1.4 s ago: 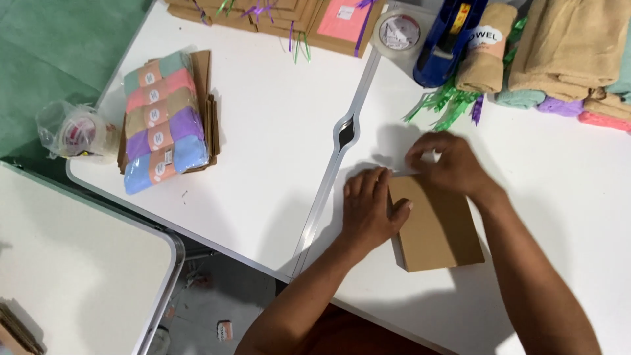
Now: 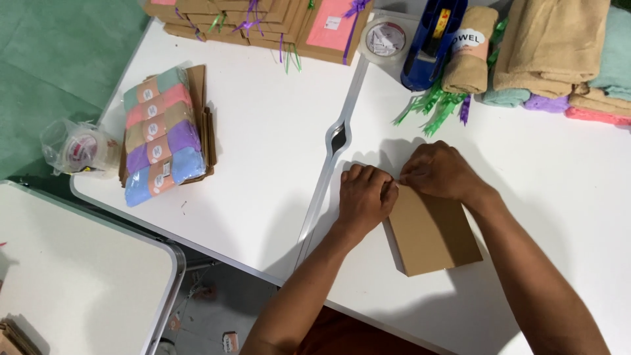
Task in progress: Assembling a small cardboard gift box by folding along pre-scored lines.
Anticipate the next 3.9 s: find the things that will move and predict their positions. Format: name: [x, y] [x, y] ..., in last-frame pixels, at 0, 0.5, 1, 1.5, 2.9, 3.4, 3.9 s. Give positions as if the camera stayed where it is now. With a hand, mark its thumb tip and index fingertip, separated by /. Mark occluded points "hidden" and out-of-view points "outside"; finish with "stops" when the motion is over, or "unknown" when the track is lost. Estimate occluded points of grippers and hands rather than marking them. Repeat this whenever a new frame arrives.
left hand: [394, 184]/[387, 184] [394, 183]/[384, 188] [394, 186]/[389, 185] [413, 180]/[410, 176] [414, 177]/[409, 178] [413, 175]/[407, 184] [396, 199]/[386, 194]
right hand: [405, 178]/[402, 168] [421, 62]/[429, 55] [430, 78]/[438, 83] [433, 178]/[427, 168] [460, 185]/[457, 183] [470, 218]/[463, 223] [422, 264]/[438, 208]

